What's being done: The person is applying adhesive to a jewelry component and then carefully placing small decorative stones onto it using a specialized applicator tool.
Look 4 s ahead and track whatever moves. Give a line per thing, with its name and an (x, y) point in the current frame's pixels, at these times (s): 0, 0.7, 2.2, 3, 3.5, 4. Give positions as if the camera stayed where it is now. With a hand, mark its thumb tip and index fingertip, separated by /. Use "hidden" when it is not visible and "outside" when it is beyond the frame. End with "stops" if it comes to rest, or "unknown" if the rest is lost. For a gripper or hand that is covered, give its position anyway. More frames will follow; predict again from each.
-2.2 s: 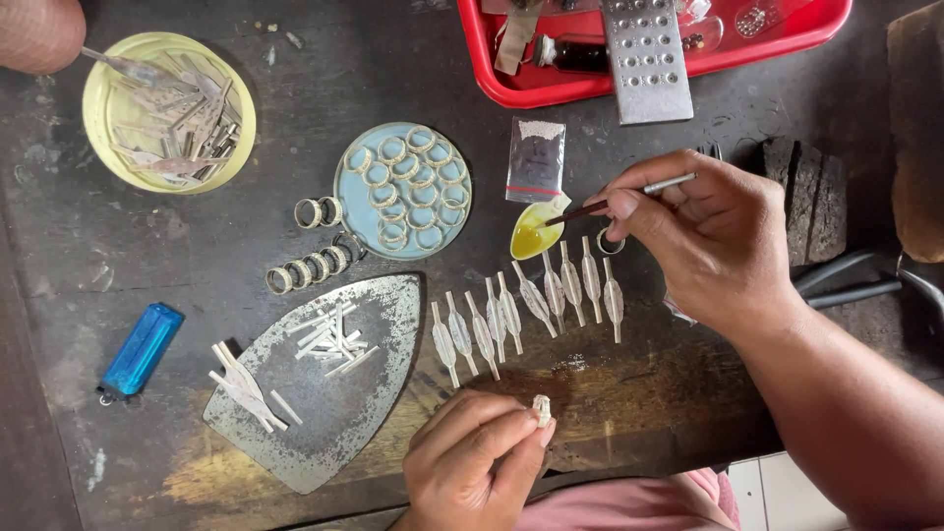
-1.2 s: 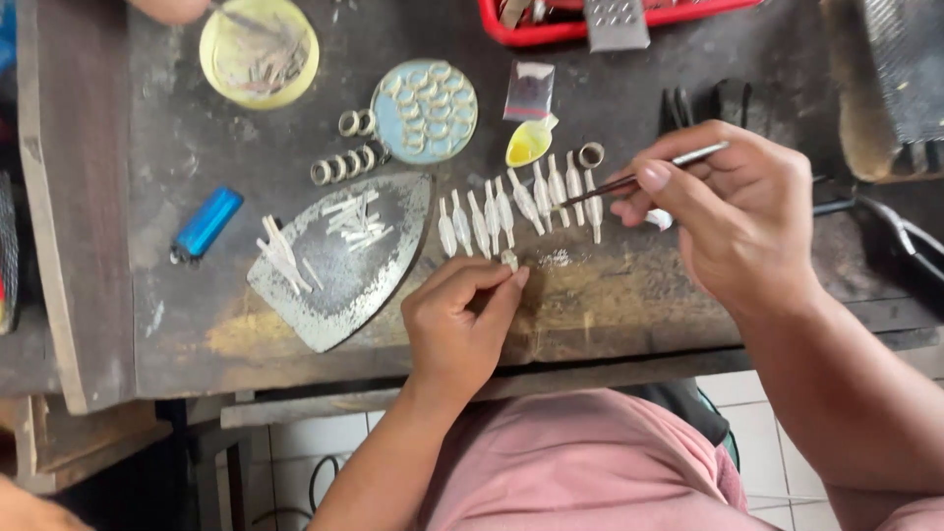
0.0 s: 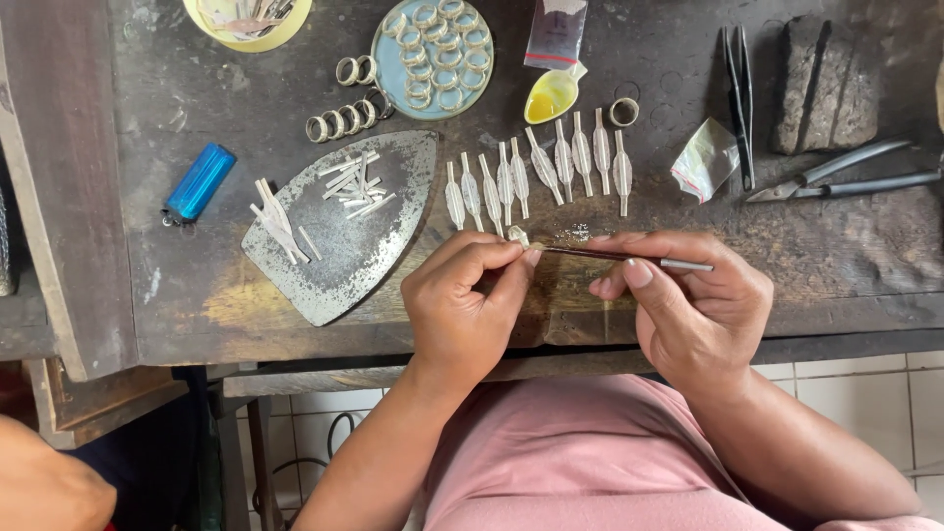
thin applicator brush with brown and silver handle: (622, 257) (639, 254) (648, 28) (626, 43) (629, 43) (635, 39)
silver patterned ring: (518, 237) (500, 241) (490, 253) (540, 245) stops
left hand: (533, 246)/(525, 253) (506, 256)/(496, 249) (491, 271)/(484, 255) (533, 255)/(530, 238) stops
right hand: (636, 267)/(627, 249) (662, 259)/(654, 248) (650, 11)/(648, 25) (626, 34)/(619, 43) (629, 30)/(622, 42) (638, 23)/(627, 37)

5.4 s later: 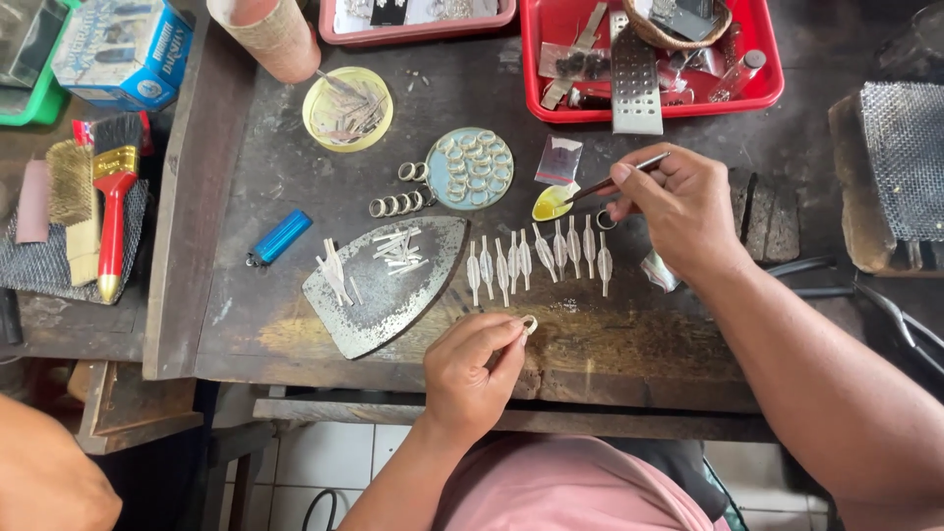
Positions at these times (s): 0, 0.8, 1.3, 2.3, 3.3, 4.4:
thin applicator brush with brown and silver handle: (612, 180) (611, 183) (613, 182) (596, 336) (582, 334) (581, 339)
silver patterned ring: (528, 324) (521, 323) (523, 311) (509, 314) stops
left hand: (525, 330)/(525, 329) (518, 329)/(516, 330) (520, 315)/(521, 319) (505, 321)/(509, 324) stops
right hand: (616, 169)/(614, 175) (613, 171)/(614, 178) (615, 169)/(617, 176) (597, 332)/(598, 330) (583, 332)/(582, 329) (581, 337)/(580, 335)

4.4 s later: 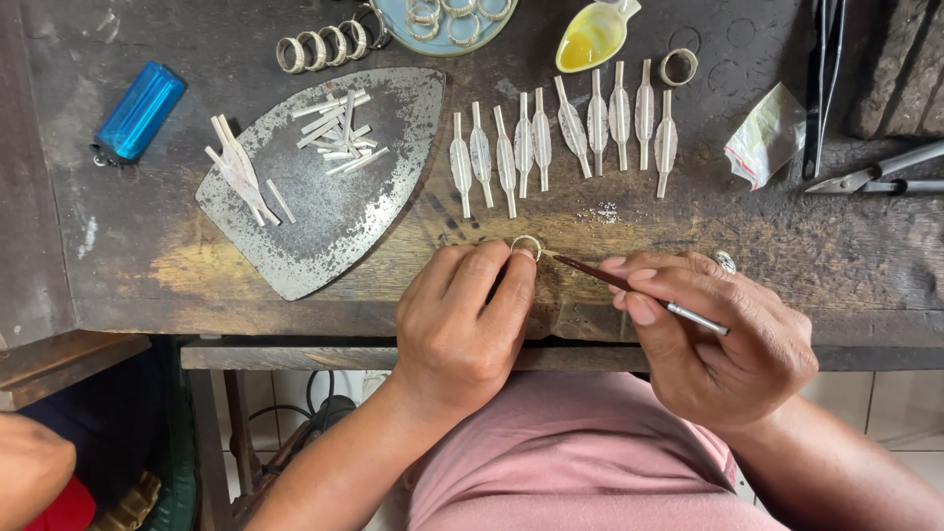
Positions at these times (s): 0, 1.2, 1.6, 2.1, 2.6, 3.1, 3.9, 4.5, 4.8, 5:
thin applicator brush with brown and silver handle: (634, 291) outside outside outside (685, 293) (662, 295) (660, 297) (660, 303) (735, 256) (752, 212)
silver patterned ring: (525, 248) (573, 241) (571, 246) (549, 239) (548, 244) (551, 243) (552, 244) (553, 244) (559, 249) (566, 259)
left hand: (512, 257)/(519, 259) (574, 243)/(573, 252) (575, 248)/(572, 252) (547, 239)/(550, 248) (542, 259)/(550, 260) (541, 258)/(552, 256) (541, 256)/(552, 255) (548, 256)/(554, 255) (553, 259)/(556, 264) (565, 268)/(566, 273)
right hand: (635, 288)/(632, 282) outside outside outside (693, 293)/(693, 285) (661, 293)/(662, 286) (660, 297)/(658, 290) (663, 302)/(664, 299) (747, 260)/(740, 246) (766, 207)/(748, 205)

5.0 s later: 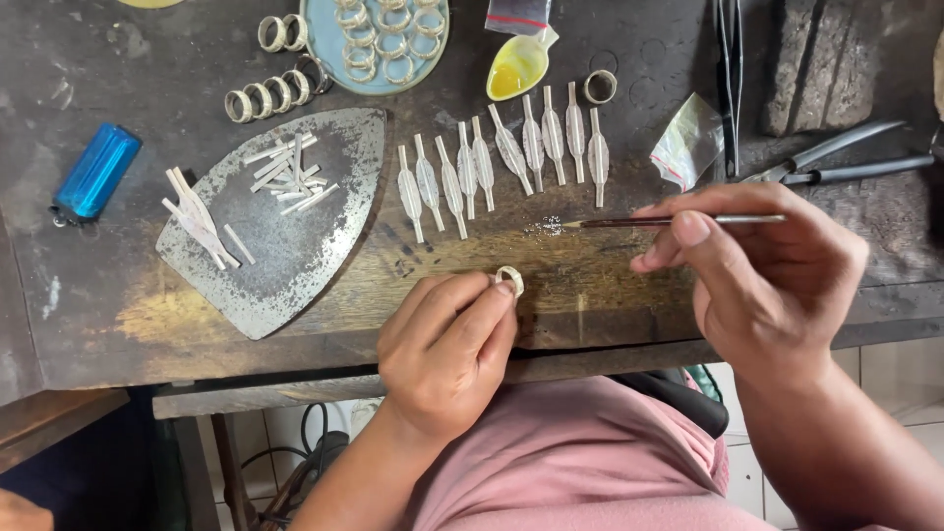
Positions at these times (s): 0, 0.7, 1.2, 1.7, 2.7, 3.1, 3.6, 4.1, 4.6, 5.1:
thin applicator brush with brown and silver handle: (673, 221) (648, 215) (661, 222) (649, 262) stops
silver patterned ring: (509, 280) (536, 286) stops
left hand: (510, 288)/(509, 294) (539, 293)/(535, 293) (528, 283)/(524, 294) stops
right hand: (682, 216)/(671, 215) (651, 208)/(648, 212) (666, 213)/(661, 215) (672, 257)/(657, 255) (667, 261)/(653, 258) stops

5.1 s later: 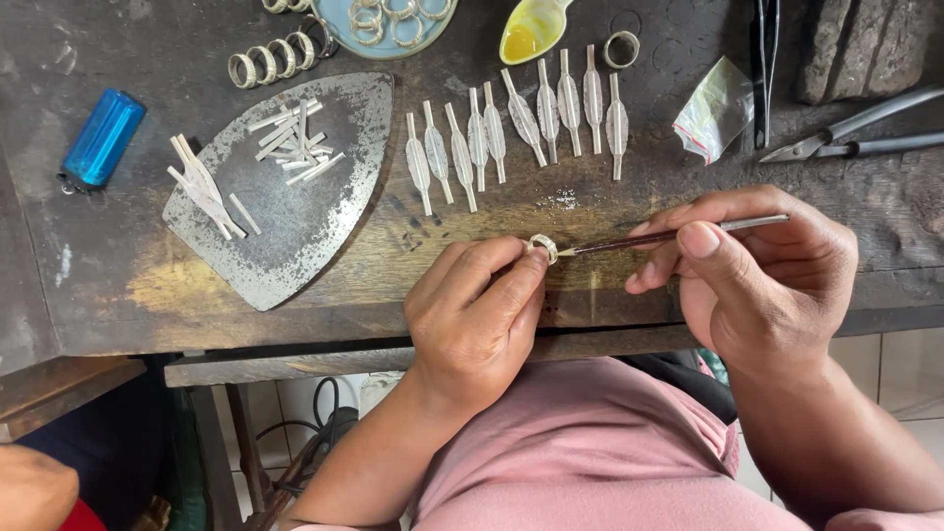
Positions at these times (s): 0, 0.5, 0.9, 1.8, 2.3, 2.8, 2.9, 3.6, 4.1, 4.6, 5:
thin applicator brush with brown and silver handle: (673, 236) (669, 237) (673, 233) (704, 206) (668, 178) (662, 182) (665, 185) (670, 240) stops
right hand: (687, 233)/(677, 229) (683, 232)/(675, 227) (690, 230)/(679, 225) (719, 200)/(711, 197) (671, 172)/(670, 171) (665, 182)/(664, 175) (668, 186)/(669, 176) (684, 243)/(676, 225) (679, 247)/(669, 225) stops

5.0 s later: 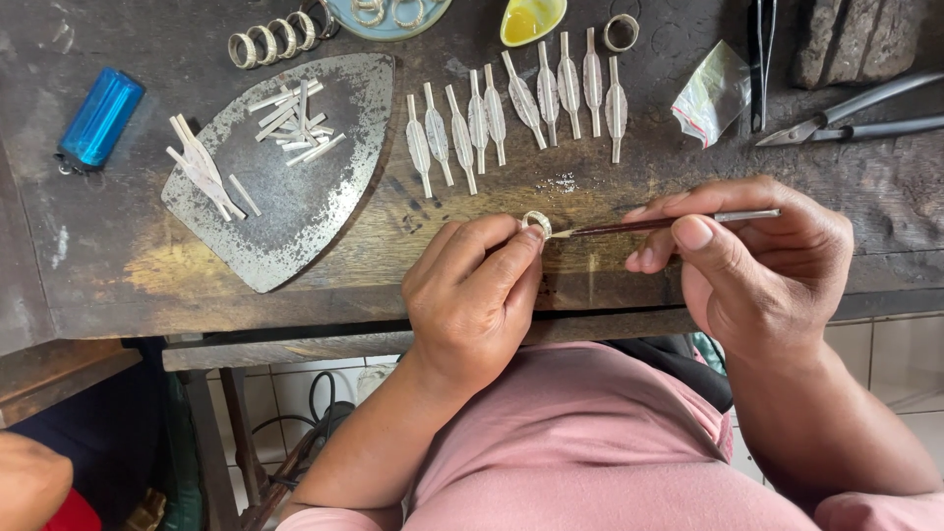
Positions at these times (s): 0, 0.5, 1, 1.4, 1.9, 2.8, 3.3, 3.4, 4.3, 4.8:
thin applicator brush with brown and silver handle: (665, 224) (665, 225) (665, 225) (667, 224) (664, 225) (666, 221) (669, 227) (665, 228) (670, 228) (696, 219)
silver patterned ring: (535, 226) (535, 226) (536, 226) (537, 226) (536, 224) (537, 223) (538, 223) (539, 225) (540, 222) (494, 245)
left hand: (535, 229)/(537, 238) (533, 229)/(535, 238) (534, 231)/(536, 236) (534, 229)/(536, 238) (535, 229)/(537, 238) (536, 227)/(538, 236) (538, 228)/(538, 238) (538, 229)/(537, 238) (540, 227)/(540, 236) (499, 257)/(487, 257)
right hand: (684, 225)/(671, 211) (680, 227)/(671, 214) (682, 227)/(669, 214) (684, 226)/(673, 213) (678, 230)/(668, 213) (681, 227)/(672, 213) (687, 230)/(678, 217) (683, 234)/(674, 215) (687, 236)/(679, 218) (725, 221)/(706, 208)

